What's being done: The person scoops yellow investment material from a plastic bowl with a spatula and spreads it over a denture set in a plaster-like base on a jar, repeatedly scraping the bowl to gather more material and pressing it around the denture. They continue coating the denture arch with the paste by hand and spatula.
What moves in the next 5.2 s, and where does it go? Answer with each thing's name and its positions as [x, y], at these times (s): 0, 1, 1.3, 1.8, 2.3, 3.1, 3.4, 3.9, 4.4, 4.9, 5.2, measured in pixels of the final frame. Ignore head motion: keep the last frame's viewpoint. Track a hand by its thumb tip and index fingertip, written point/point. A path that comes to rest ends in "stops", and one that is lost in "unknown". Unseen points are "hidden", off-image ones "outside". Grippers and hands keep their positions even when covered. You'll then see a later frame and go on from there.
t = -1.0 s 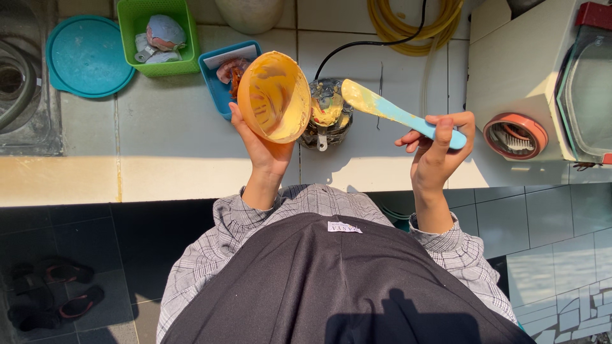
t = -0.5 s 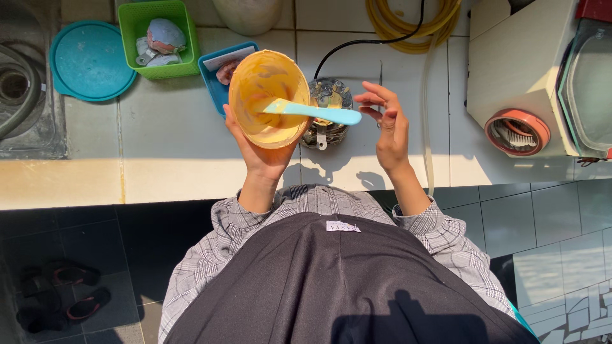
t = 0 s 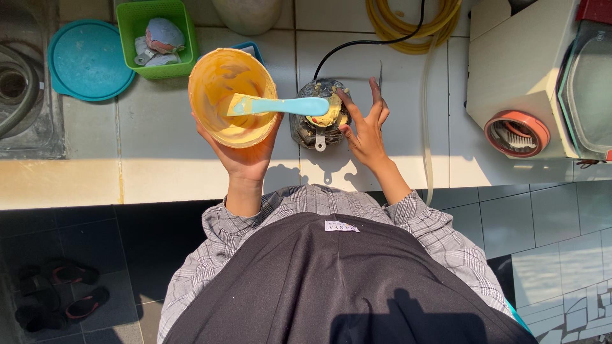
orange mixing bowl: [233, 98] [229, 99] [231, 99] [229, 100] [230, 99] [231, 99] [226, 99] [229, 99] [230, 100] [264, 107] [265, 107]
light blue spatula: [278, 105] [273, 104] [275, 104] [274, 104] [274, 103] [274, 102] [269, 102] [271, 102] [271, 104] [301, 107] [321, 107]
left hand: [195, 116]/[229, 84] [192, 119]/[226, 86] [192, 121]/[228, 87] [191, 123]/[225, 88] [191, 121]/[225, 87] [192, 123]/[224, 88] [188, 124]/[221, 89] [191, 123]/[224, 89] [194, 122]/[227, 90] [216, 121]/[250, 89] [216, 117]/[258, 86]
right hand: [341, 126]/[340, 95] [337, 148]/[330, 118] [322, 149]/[316, 124] [329, 149]/[331, 121] [342, 119]/[334, 102] [360, 95]/[352, 80] [354, 105]/[344, 81] [343, 128]/[335, 98] [371, 103]/[363, 83] [341, 105]/[330, 82] [344, 128]/[336, 109]

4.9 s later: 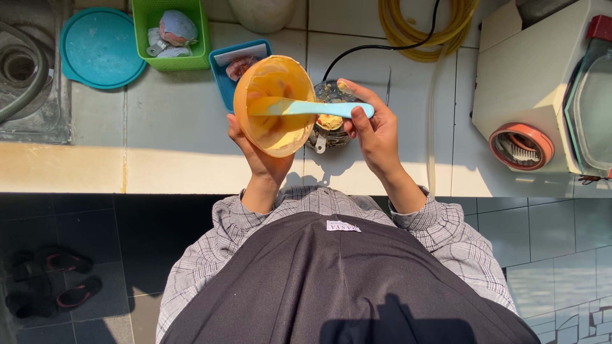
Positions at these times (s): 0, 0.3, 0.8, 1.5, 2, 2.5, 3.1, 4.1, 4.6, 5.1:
orange mixing bowl: [274, 106] [273, 105] [291, 117] [295, 126] [263, 125] [215, 126] [246, 152] [270, 145] [238, 141] [238, 141]
light blue spatula: [312, 108] [333, 110] [322, 122] [323, 125] [307, 129] [342, 138] [318, 141] [332, 126] [394, 102] [363, 100]
dental impression tray with yellow paste: [329, 121] [329, 121] [329, 121] [329, 121] [329, 121] [329, 121] [329, 121] [329, 121] [329, 121] [302, 109]
left hand: [227, 118]/[261, 88] [227, 114]/[269, 85] [243, 115]/[282, 93] [253, 127]/[272, 90] [209, 122]/[253, 70] [172, 130]/[208, 78] [234, 113]/[249, 83] [246, 125]/[280, 113] [291, 155]/[310, 152] [296, 122]/[307, 135]
right hand: [352, 108]/[342, 85] [355, 131]/[348, 112] [352, 136]/[345, 107] [354, 139]/[338, 122] [347, 148]/[333, 134] [372, 155]/[355, 141] [358, 152]/[331, 142] [361, 139]/[345, 131] [415, 122]/[401, 109] [386, 116]/[371, 106]

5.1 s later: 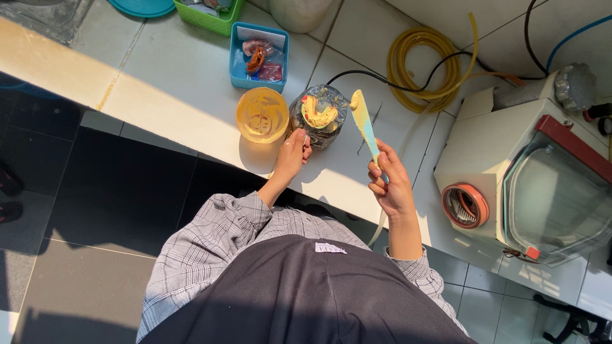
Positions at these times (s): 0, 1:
light blue spatula: [368, 133] [148, 211]
dental impression tray with yellow paste: [318, 114] [117, 308]
left hand: [302, 130]/[307, 146] [159, 285]/[183, 269]
right hand: [384, 153]/[374, 141] [172, 192]/[156, 196]

